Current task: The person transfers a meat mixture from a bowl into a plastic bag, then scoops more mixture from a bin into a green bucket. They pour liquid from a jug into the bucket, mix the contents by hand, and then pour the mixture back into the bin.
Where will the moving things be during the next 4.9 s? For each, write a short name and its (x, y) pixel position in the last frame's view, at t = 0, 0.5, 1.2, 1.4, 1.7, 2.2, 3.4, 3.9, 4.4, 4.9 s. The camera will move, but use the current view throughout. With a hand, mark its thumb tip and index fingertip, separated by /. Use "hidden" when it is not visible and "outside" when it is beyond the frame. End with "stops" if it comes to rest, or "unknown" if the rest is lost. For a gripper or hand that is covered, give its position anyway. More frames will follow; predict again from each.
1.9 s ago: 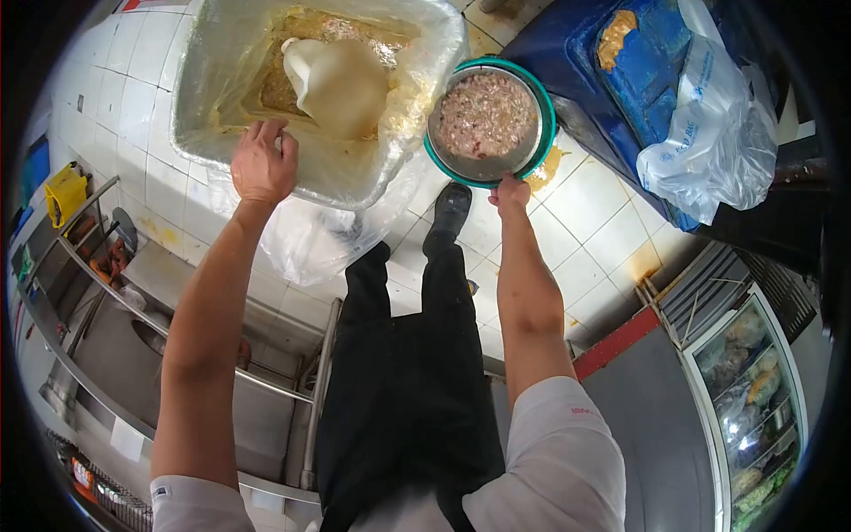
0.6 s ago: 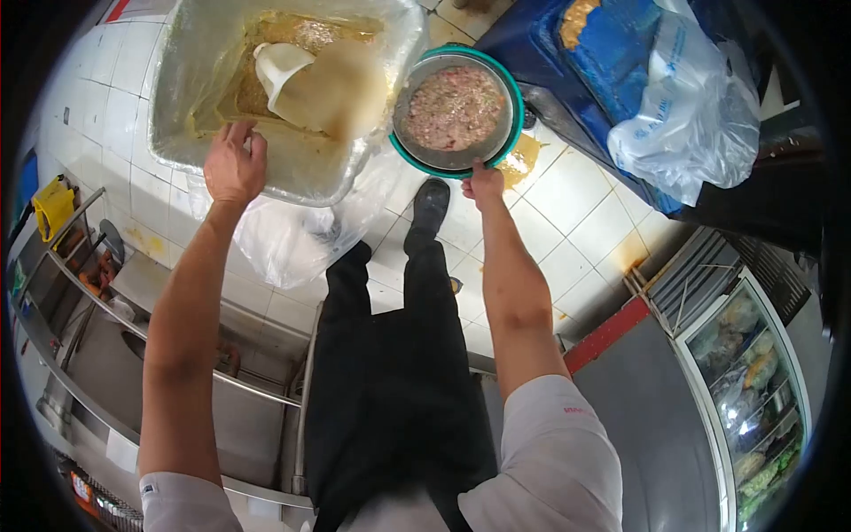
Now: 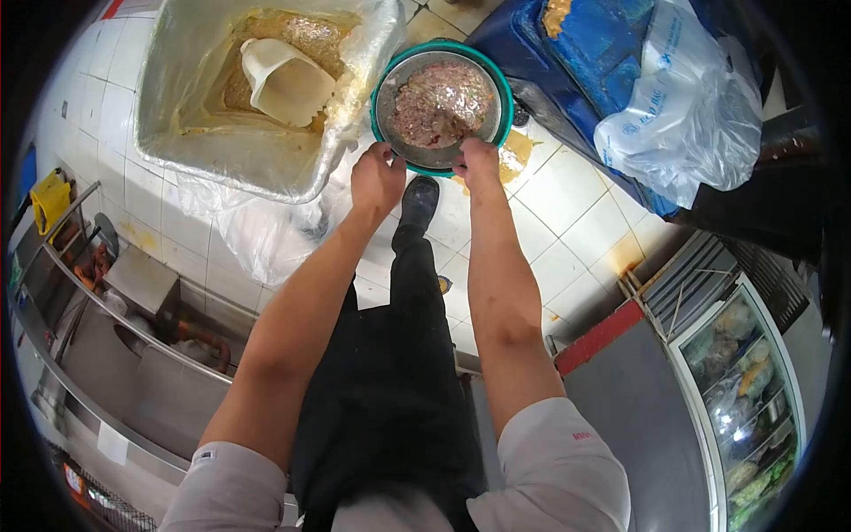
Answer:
round metal sieve: (439, 106) (437, 103) (435, 103) (434, 104) (434, 104) (438, 107) (419, 184) (332, 229) (304, 217) (276, 201)
clear plastic bag: (266, 233) (266, 233) (266, 233) (266, 233) (266, 233) (266, 233) (266, 233) (266, 233) (208, 215) (216, 204)
left hand: (398, 158)/(389, 147) (394, 122)/(382, 114) (392, 123)/(375, 103) (391, 118)/(377, 111) (383, 122)/(374, 121) (383, 124)/(376, 112) (367, 216)/(369, 213) (299, 260)/(301, 252) (188, 172)/(197, 170) (241, 247)/(243, 267)
right hand: (464, 143)/(463, 142) (465, 135)/(465, 135) (471, 126)/(469, 124) (476, 129)/(469, 130) (477, 131)/(472, 132) (471, 130)/(470, 130) (487, 213)/(487, 204) (372, 240)/(376, 236) (334, 223)/(336, 219) (295, 196)/(294, 196)

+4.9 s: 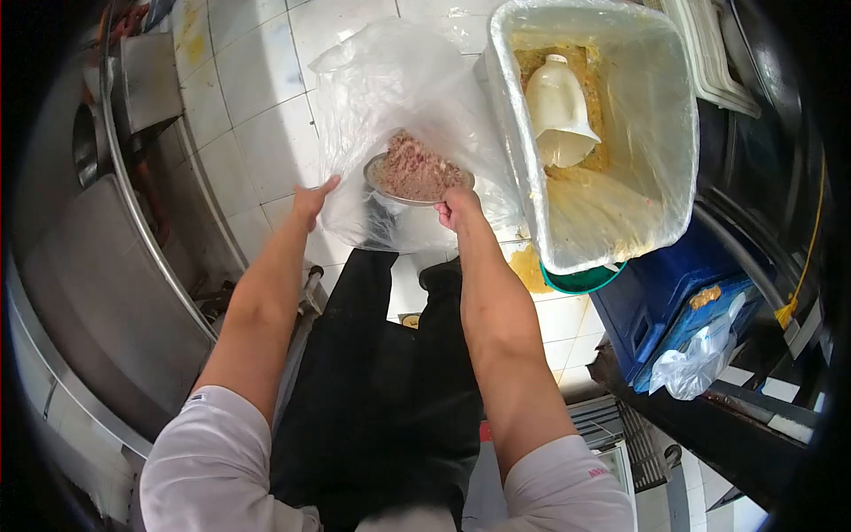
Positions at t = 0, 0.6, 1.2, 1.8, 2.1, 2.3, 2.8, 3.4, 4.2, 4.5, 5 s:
round metal sieve: (419, 177) (425, 193) (439, 201) (457, 222) (495, 272) (544, 295) (599, 271) (581, 315) (582, 305) stops
clear plastic bag: (406, 133) (411, 142) (402, 148) (425, 150) (432, 218) stops
left hand: (338, 176)/(301, 189) (362, 175)/(363, 180) (372, 186)/(364, 177) (373, 188)/(355, 166) (373, 189)/(355, 161) (385, 185)/(368, 154) (488, 254)/(489, 239) (565, 226)/(560, 222) (571, 240)/(566, 235) (552, 244)/(545, 219) (540, 251)/(536, 241)
right hand: (445, 194)/(442, 192) (453, 211)/(453, 208) (466, 233)/(469, 238) (477, 253)/(472, 253) (511, 303)/(506, 297) (546, 332)/(541, 324) (579, 304)/(578, 300) (566, 349)/(566, 345) (566, 338)/(565, 336) stops

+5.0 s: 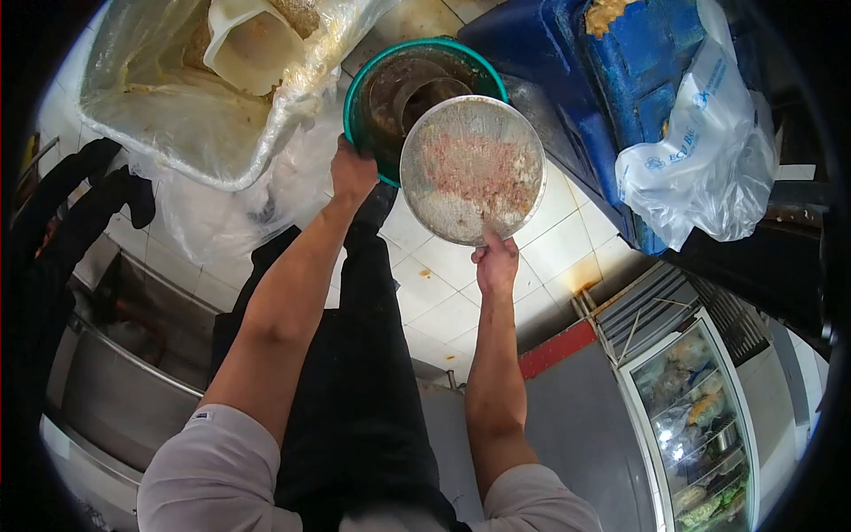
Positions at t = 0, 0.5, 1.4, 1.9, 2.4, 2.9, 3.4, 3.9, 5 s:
round metal sieve: (472, 170) (443, 126) (421, 109) (429, 107) stops
white cut plastic jug scoop: (253, 41) (253, 41) (253, 41) (253, 37) (267, 20) (267, 23) (287, 37) (249, 26) (381, 135)
left hand: (364, 147)/(355, 141) (367, 142)/(356, 138) (356, 135)/(346, 141) (188, 31)/(186, 12) (225, 57)/(219, 41) (252, 51)/(238, 51) (212, 50)/(221, 42) (151, 66)/(152, 61) (293, 294)/(312, 296)
right hand: (488, 228)/(487, 228) (467, 176)/(465, 177) (480, 137)/(500, 132) (324, 79)/(367, 67) (270, 80)/(336, 63) (272, 78)/(323, 64) (269, 83)/(331, 61) (311, 109)/(356, 90) (519, 201)/(503, 179)

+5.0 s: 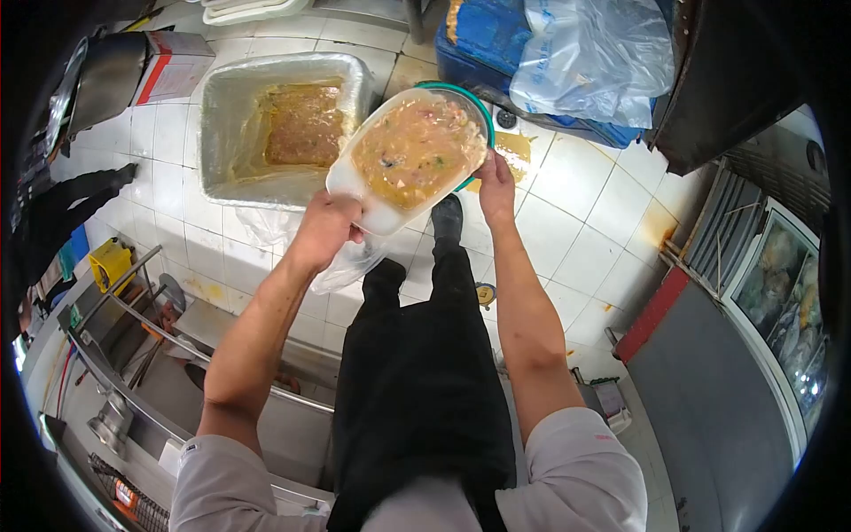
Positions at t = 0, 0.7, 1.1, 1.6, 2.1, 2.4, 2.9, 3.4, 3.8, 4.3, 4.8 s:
round metal sieve: (439, 130) (439, 130) (439, 130) (439, 130) (439, 130) (439, 130) (441, 138) (426, 134) (420, 130) stops
white cut plastic jug scoop: (407, 160) (388, 188) (390, 181) (393, 178) (388, 193) (387, 200) (396, 190) (406, 180) (427, 167) (280, 128) (293, 132)
left hand: (357, 205)/(367, 209) (377, 215)/(380, 221) (376, 224)/(369, 221) (394, 204)/(385, 208) (413, 182)/(396, 195) (417, 167)/(402, 189) (413, 159)/(399, 176) (423, 159)/(404, 174) (403, 172)/(398, 190) (231, 155)/(236, 184) (312, 125)/(305, 127)
right hand: (488, 153)/(482, 149) (473, 169)/(469, 174) (453, 158)/(456, 162) (438, 158)/(438, 157) (442, 163)/(440, 166) (448, 165)/(448, 166) (475, 165)/(479, 173) (459, 160)/(467, 168) (466, 169)/(476, 169) (349, 147)/(375, 121) (340, 139)/(362, 105)

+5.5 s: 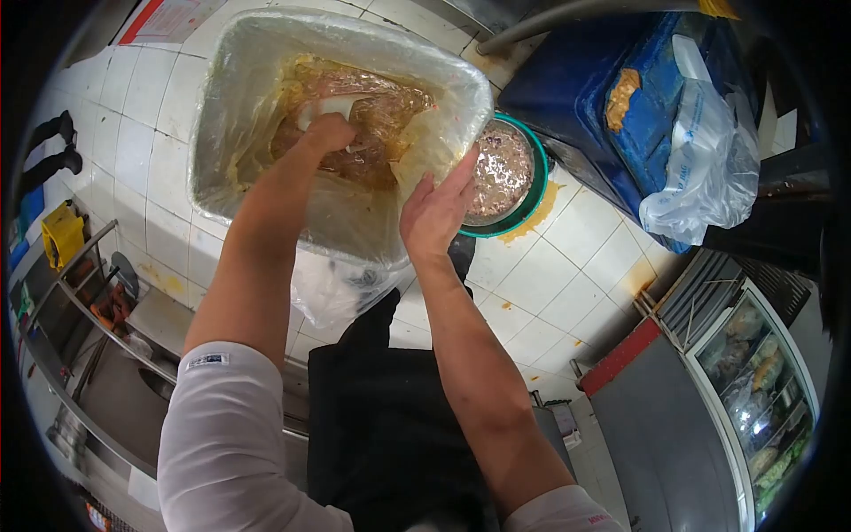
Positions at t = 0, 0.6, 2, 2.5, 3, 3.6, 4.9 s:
white cut plastic jug scoop: (335, 113) (304, 139) (369, 117) (372, 118) (332, 121) (338, 181) (449, 244)
left hand: (347, 135)/(341, 134) (353, 138)/(328, 143) (396, 105)/(359, 129) (377, 117)/(360, 134) (287, 141)/(290, 147) (267, 266)/(283, 261) (438, 281)/(432, 273)
right hand: (430, 180)/(481, 149) (429, 180)/(481, 150) (429, 179)/(480, 149) (429, 179)/(480, 149) (430, 182)/(484, 153) (493, 241)/(499, 220) (507, 241)/(498, 240)

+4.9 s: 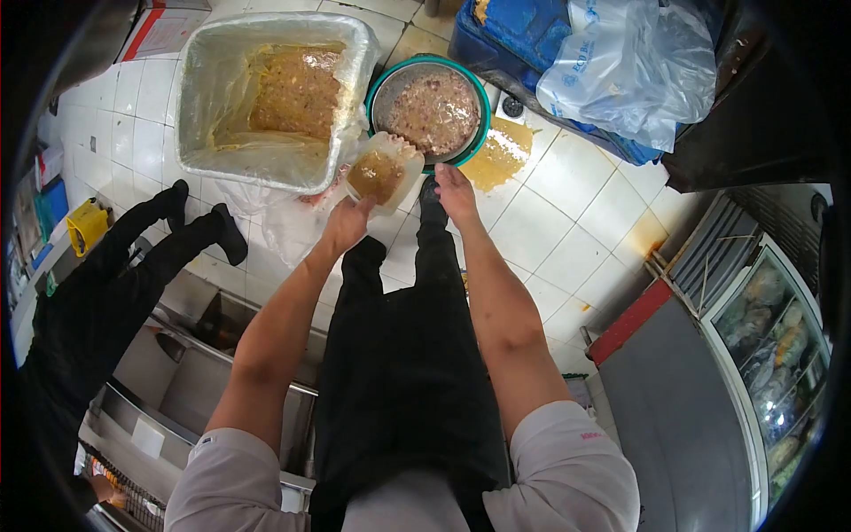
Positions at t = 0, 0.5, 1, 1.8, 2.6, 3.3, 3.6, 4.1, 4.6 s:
white cut plastic jug scoop: (380, 173) (386, 159) (378, 162) (388, 156) (391, 149) (391, 138) (389, 145) (387, 148) (243, 129)
left hand: (370, 206)/(369, 202) (372, 211)/(373, 191) (398, 167)/(376, 183) (410, 144)/(387, 161) (411, 142)/(392, 156) (412, 141)/(394, 153) (412, 144)/(395, 157) (399, 165)/(383, 180) (212, 200)/(235, 203)
right hand: (439, 166)/(439, 170) (416, 158)/(421, 152) (471, 146)/(481, 150) (464, 149)/(465, 157) (464, 146)/(466, 159) (466, 158)/(466, 167) (466, 164)/(467, 172) (466, 179)/(463, 191) (399, 134)/(408, 124)

